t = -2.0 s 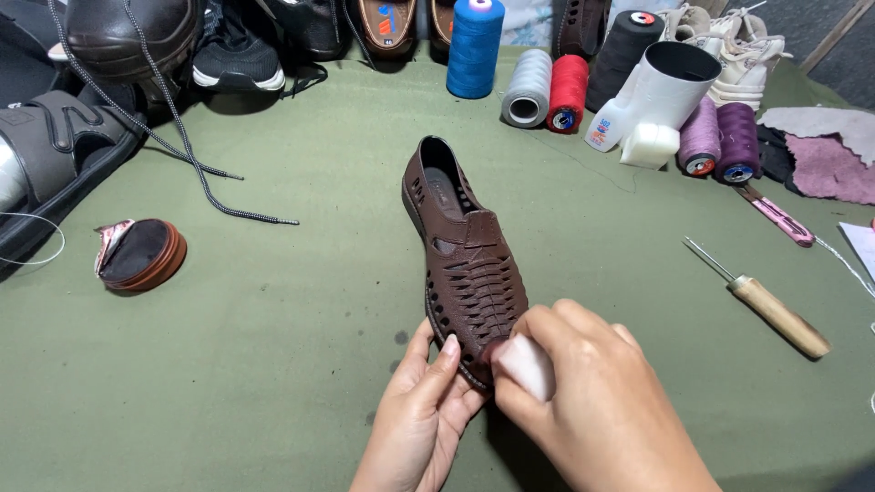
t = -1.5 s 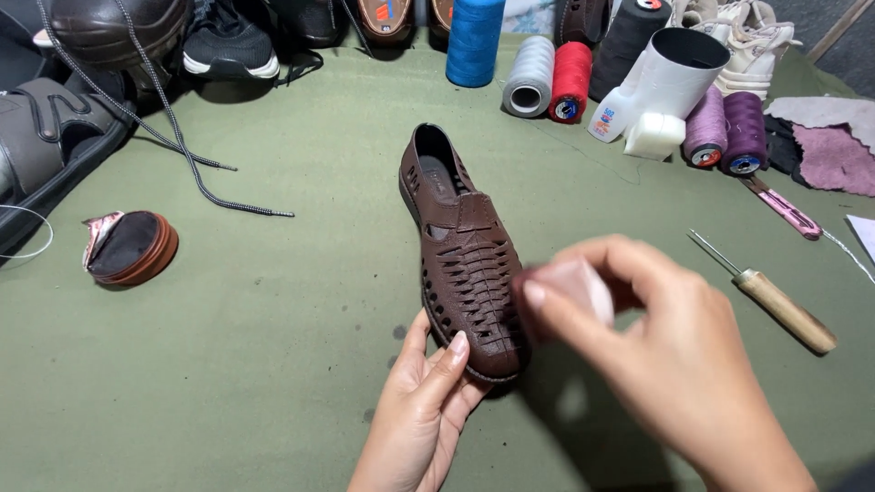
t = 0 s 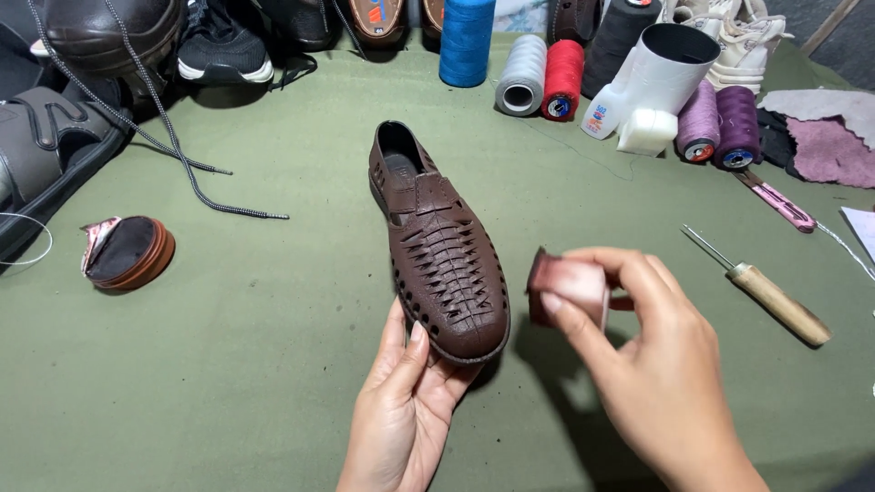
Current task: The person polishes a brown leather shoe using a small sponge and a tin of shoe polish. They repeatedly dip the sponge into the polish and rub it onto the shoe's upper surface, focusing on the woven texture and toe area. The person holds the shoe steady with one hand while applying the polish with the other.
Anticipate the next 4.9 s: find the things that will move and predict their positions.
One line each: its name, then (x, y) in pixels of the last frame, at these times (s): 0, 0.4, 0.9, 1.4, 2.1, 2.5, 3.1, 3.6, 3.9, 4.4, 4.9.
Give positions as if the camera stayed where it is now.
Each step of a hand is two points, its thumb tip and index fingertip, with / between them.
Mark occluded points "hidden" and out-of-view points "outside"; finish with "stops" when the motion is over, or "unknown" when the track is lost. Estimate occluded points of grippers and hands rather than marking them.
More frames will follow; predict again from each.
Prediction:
polish-stained white sponge: (567, 288) (521, 332) (504, 358) (542, 311) (542, 312) (565, 333) (520, 342) (506, 358) (512, 359) (535, 346) (538, 336)
right hand: (546, 305)/(557, 274) (502, 334)/(502, 319) (478, 355)/(490, 344) (511, 321)/(525, 295) (512, 326)/(537, 296) (545, 337)/(544, 322) (503, 357)/(495, 321) (494, 367)/(485, 333) (499, 371)/(491, 337) (518, 362)/(515, 333) (521, 354)/(512, 321)

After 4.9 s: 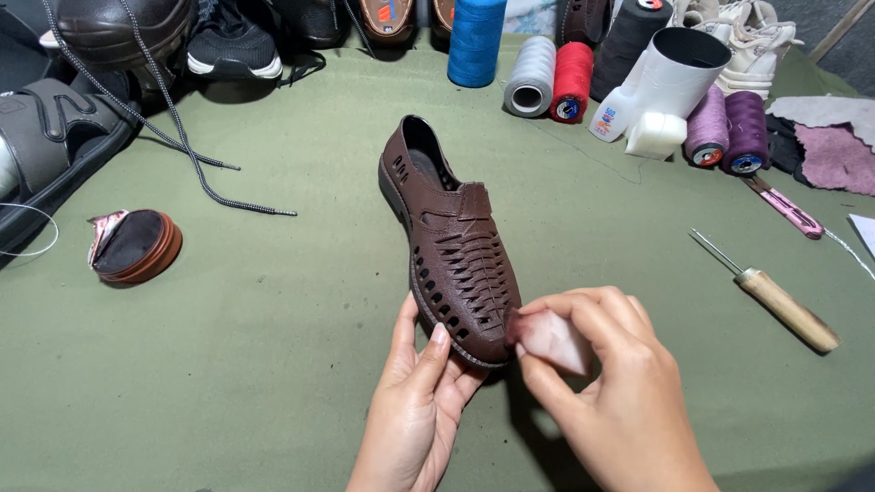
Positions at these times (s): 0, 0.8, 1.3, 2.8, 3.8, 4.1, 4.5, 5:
polish-stained white sponge: (548, 338) (566, 320) (530, 338) (533, 368) (534, 377) (568, 329) (580, 323) (573, 320)
left hand: (444, 331)/(433, 280) (443, 330)/(429, 283) (443, 332)/(432, 282) (450, 327)/(447, 293) (449, 327)/(448, 292) (452, 321)/(447, 284) (285, 302)/(273, 259) (179, 281)/(47, 232)
right hand: (531, 355)/(522, 322) (547, 338)/(547, 306) (507, 344)/(509, 317) (513, 383)/(507, 353) (512, 390)/(510, 362) (546, 338)/(555, 306) (573, 324)/(585, 296) (564, 323)/(576, 294)

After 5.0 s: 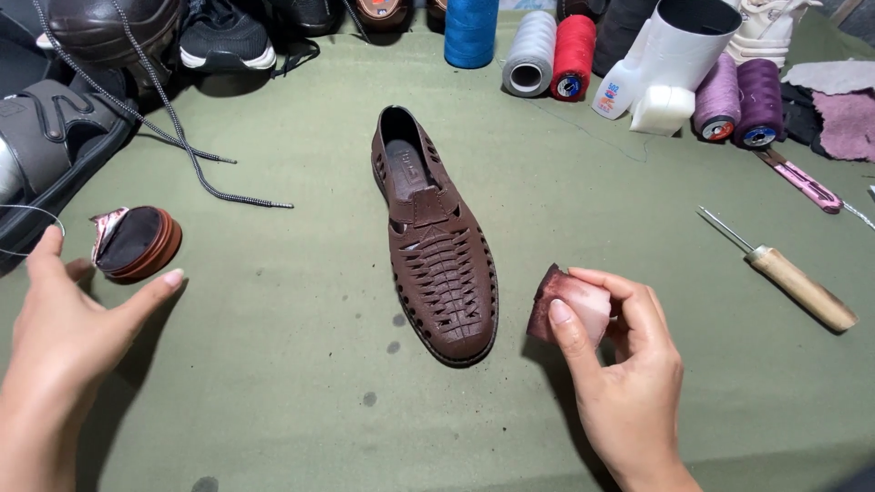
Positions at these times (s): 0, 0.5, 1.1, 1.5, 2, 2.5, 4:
polish-stained white sponge: (569, 305) (567, 304) (509, 332) (446, 355) (415, 353) (403, 358) (420, 357)
round shoe polish tin with foil: (137, 243) (164, 272) (384, 368) (369, 376) (363, 380) stops
left hand: (178, 277)/(48, 233) (231, 302)/(66, 234) (427, 376)/(365, 324) (408, 388)/(358, 339) (411, 382)/(354, 336) (417, 383)/(366, 346) (423, 382)/(357, 347)
right hand: (559, 308)/(572, 279) (557, 307)/(570, 277) (500, 359)/(522, 296) (438, 360)/(439, 311) (411, 347)/(412, 308) (405, 348)/(399, 311) (431, 349)/(435, 312)

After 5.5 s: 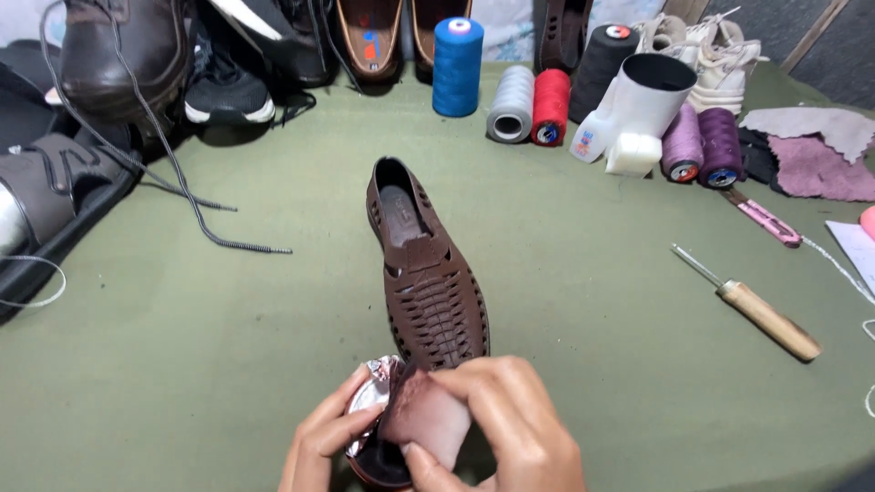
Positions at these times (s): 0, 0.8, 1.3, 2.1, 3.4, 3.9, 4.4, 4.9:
polish-stained white sponge: (425, 415) (437, 430) (484, 365) (361, 477) outside stops
round shoe polish tin with foil: (376, 429) (391, 421) (298, 409) (290, 425) (302, 427) stops
left hand: (379, 410)/(372, 368) (413, 476)/(389, 422) (329, 424)/(280, 384) (237, 422)/(253, 423) (250, 405)/(265, 421) (258, 415)/(268, 430) (247, 426)/(260, 419) (254, 445)/(262, 440)
right hand: (413, 431)/(429, 382) (430, 440)/(437, 420) (484, 385)/(493, 351) outside/(356, 444) outside/(339, 472) outside/(340, 477) outside/(341, 473) outside/(343, 478)

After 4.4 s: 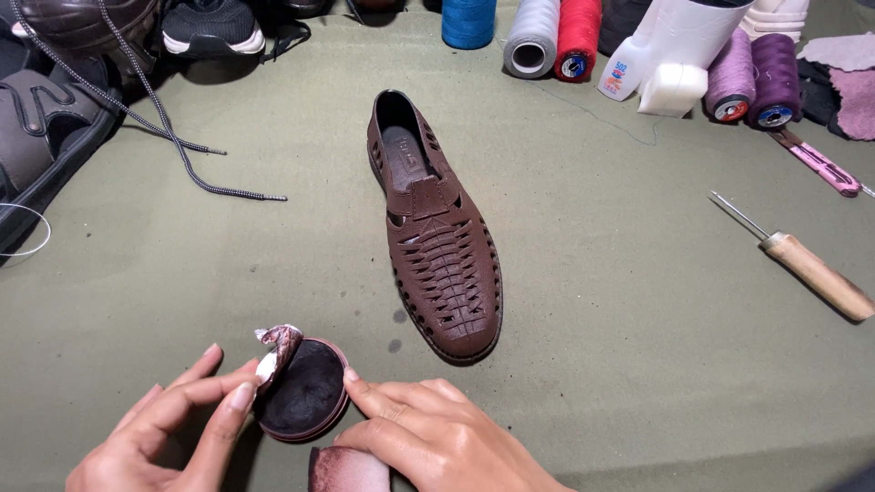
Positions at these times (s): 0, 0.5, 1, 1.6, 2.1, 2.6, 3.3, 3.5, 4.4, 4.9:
polish-stained white sponge: (350, 470) (349, 470) (349, 468) (348, 466) (347, 467) (349, 468) (472, 349) (488, 376) (501, 404) (562, 327)
round shoe polish tin with foil: (301, 388) (297, 390) (302, 389) (298, 387) (301, 388) (302, 386) (328, 374) (378, 381) (419, 399) (218, 348)
left hand: (241, 387)/(256, 379) (251, 405)/(260, 400) (260, 404)/(262, 417) (258, 402)/(265, 396) (262, 408)/(276, 397) (277, 412)/(281, 388) (391, 418)/(279, 320) (439, 436)/(349, 327) (481, 410)/(459, 364) (285, 382)/(163, 289)
right hand: (358, 486)/(340, 438) (359, 476)/(343, 442) (357, 478)/(348, 444) (360, 470)/(350, 446) (360, 475)/(350, 446) (357, 481)/(350, 448) (468, 401)/(491, 300) (468, 423)/(511, 327) (496, 393)/(474, 372) (561, 360)/(579, 280)

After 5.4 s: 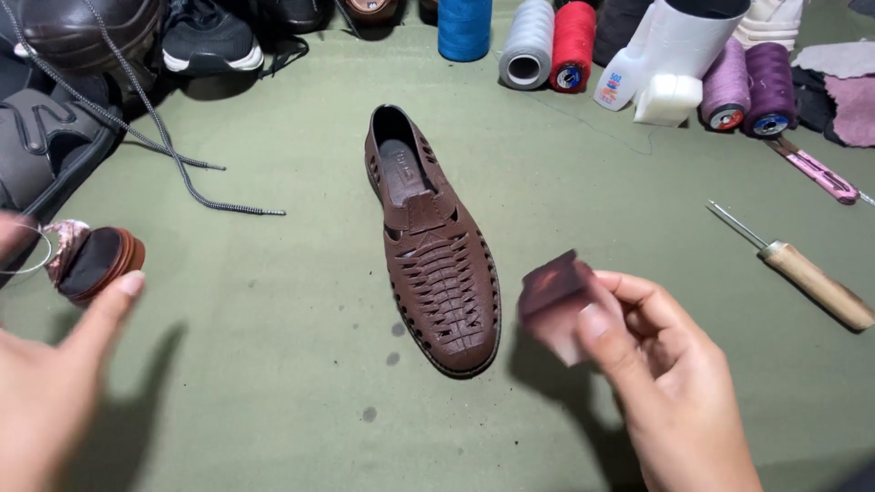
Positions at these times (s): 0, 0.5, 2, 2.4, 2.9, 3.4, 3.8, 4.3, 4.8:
brown woven leather shoe: (432, 239) (432, 239) (431, 236) (422, 247) (439, 257) (454, 258) (450, 253) (436, 255) (437, 258)
polish-stained white sponge: (563, 305) (544, 312) (525, 339) (526, 356) (557, 352) (559, 344) (573, 352) (561, 327) (542, 319)
right hand: (589, 319)/(583, 281) (590, 305)/(519, 277) (571, 329)/(504, 301) (568, 348)/(503, 332) (606, 332)/(490, 341) (605, 321)/(497, 334) (627, 331)/(507, 343) (597, 328)/(555, 299) (524, 311)/(520, 292)

